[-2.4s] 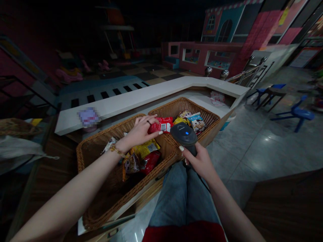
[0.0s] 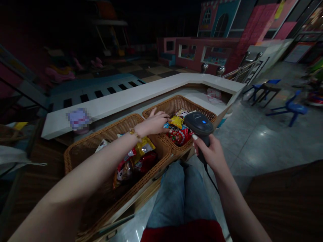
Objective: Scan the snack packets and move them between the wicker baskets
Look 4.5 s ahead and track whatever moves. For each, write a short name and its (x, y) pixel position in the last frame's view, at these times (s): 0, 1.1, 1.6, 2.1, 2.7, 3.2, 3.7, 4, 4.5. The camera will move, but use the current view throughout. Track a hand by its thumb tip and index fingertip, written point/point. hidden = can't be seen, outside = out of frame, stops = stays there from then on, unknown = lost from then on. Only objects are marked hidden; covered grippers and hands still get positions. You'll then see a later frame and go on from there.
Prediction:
black barcode scanner: (199, 126) (189, 130) (185, 132) (180, 134) (169, 141) (171, 141) (172, 141) (184, 133) (198, 129)
red snack packet: (180, 136) (158, 129) (158, 130) (155, 128) (152, 123) (152, 123) (151, 124) (135, 128) (135, 151)
left hand: (169, 131)/(171, 124) (154, 136)/(155, 127) (154, 135)/(160, 128) (153, 137)/(153, 121) (151, 131)/(150, 114) (151, 131)/(151, 113) (151, 130)/(151, 114) (137, 132)/(135, 115) (160, 126)/(166, 118)
right hand: (192, 135)/(195, 141) (183, 143)/(186, 146) (179, 145)/(184, 148) (175, 147)/(178, 149) (168, 157)/(167, 151) (170, 156)/(169, 151) (170, 156)/(170, 151) (180, 150)/(182, 148) (191, 141)/(195, 146)

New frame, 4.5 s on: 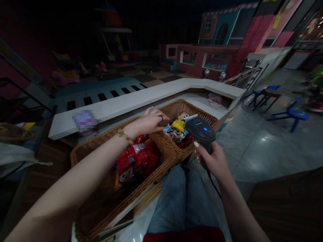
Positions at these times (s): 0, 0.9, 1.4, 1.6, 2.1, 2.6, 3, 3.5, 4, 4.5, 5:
black barcode scanner: (201, 132) (203, 131) (181, 141) (179, 143) (180, 143) (192, 136) (200, 133) (198, 133) (195, 135) (188, 139) (176, 146)
yellow snack packet: (178, 125) (173, 117) (156, 125) (155, 124) (155, 124) (135, 146) stops
blue snack packet: (173, 132) (173, 132) (173, 132) (173, 132) (173, 132) (173, 132) (173, 132) (173, 132) (165, 127) (161, 131) (155, 126)
left hand: (164, 129)/(169, 121) (163, 114)/(164, 116) (143, 122)/(146, 122) (143, 122)/(144, 122) (142, 122)/(144, 122) (126, 113)/(129, 114) (163, 125)/(168, 117) (165, 126)/(169, 128) (151, 123)/(152, 125) (158, 143)/(157, 133) (150, 137)/(157, 124)
right hand: (194, 143)/(198, 148) (196, 142)/(198, 146) (179, 155)/(178, 152) (177, 156)/(177, 153) (177, 157)/(178, 155) (186, 149)/(189, 151) (193, 144)/(196, 148) (192, 144)/(194, 148) (189, 149)/(190, 150) (183, 153)/(184, 153) (176, 160)/(175, 157)

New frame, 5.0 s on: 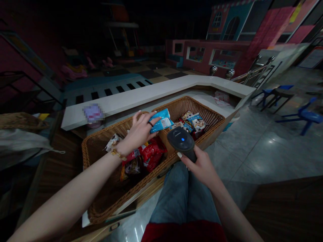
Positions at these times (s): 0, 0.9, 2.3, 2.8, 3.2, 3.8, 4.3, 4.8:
black barcode scanner: (181, 141) (192, 135) (209, 129) (200, 133) (191, 137) (190, 135) (201, 131) (215, 127)
blue snack packet: (161, 121) (148, 127) (152, 138) stops
blue snack packet: (178, 126) (178, 126) (180, 121) (170, 115) (166, 115) (166, 115) (137, 129) (123, 167)
left hand: (156, 132)/(163, 118) (148, 130)/(150, 117) (178, 116)/(177, 118) (159, 112)/(158, 115) (152, 117)/(152, 119) (152, 117)/(152, 119) (121, 101)/(121, 105) (174, 120)/(178, 118)
right hand: (181, 155)/(180, 151) (189, 149)/(190, 148) (202, 138)/(205, 144) (194, 146)/(195, 147) (188, 151)/(187, 148) (187, 149)/(187, 149) (194, 145)/(196, 147) (205, 136)/(208, 143)

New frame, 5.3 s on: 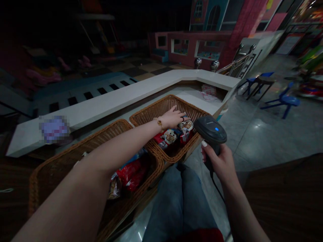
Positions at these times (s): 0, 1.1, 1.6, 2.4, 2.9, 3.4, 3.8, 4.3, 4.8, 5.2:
black barcode scanner: (210, 132) (189, 142) (182, 145) (161, 154) (156, 154) (160, 154) (196, 136) (210, 132) (210, 129) (203, 135)
blue snack packet: (186, 125) (142, 138) (113, 153) (104, 156) (106, 153) (91, 161) (48, 205) hidden hidden hidden
red snack packet: hidden hidden hidden hidden hidden hidden (182, 138) (182, 138) (185, 133) (168, 118)
left hand: (177, 127)/(187, 121) (147, 118)/(149, 122) (137, 128)/(133, 122) (129, 125)/(130, 126) (126, 124)/(131, 130) (120, 122)/(123, 131) (90, 115)/(98, 120) (169, 128)/(174, 121) (179, 132)/(177, 131) (160, 119)/(157, 121)
right hand: (201, 142)/(204, 149) (182, 158)/(185, 159) (176, 164)/(178, 162) (159, 173)/(159, 164) (156, 174)/(155, 162) (161, 173)/(159, 163) (186, 153)/(190, 155) (199, 144)/(203, 149) (200, 140)/(202, 145) (194, 148)/(197, 151)

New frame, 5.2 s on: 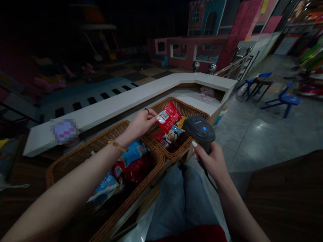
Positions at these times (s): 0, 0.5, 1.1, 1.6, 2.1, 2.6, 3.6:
black barcode scanner: (200, 131) (172, 145) (167, 146) (167, 147) (166, 147) stops
red snack packet: (168, 117) (151, 125) stops
left hand: (160, 119)/(158, 121) (142, 132)/(143, 122) (142, 132)/(143, 122) (140, 132)/(142, 120) (135, 131)/(141, 118) (134, 133)/(144, 123) (136, 134)/(142, 120)
right hand: (192, 143)/(195, 147) (169, 162)/(169, 157) (166, 164)/(165, 158) (166, 164)/(166, 159) (166, 164)/(166, 159) (165, 165)/(164, 159) (163, 165)/(162, 159)

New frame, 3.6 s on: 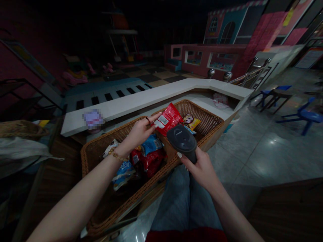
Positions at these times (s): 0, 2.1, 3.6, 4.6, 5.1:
black barcode scanner: (182, 141) (213, 129) (177, 141) (203, 131) (211, 131)
red snack packet: (168, 120) (128, 191) stops
blue snack packet: hidden (184, 121) (161, 124) (142, 130) (142, 130)
left hand: (157, 126)/(163, 115) (184, 116)/(184, 120) (156, 118)/(158, 121) (150, 121)/(150, 113) (182, 127)/(187, 120)
right hand: (181, 155)/(179, 150) (207, 137)/(208, 142) (177, 155)/(175, 149) (195, 143)/(198, 146) (204, 139)/(206, 145)

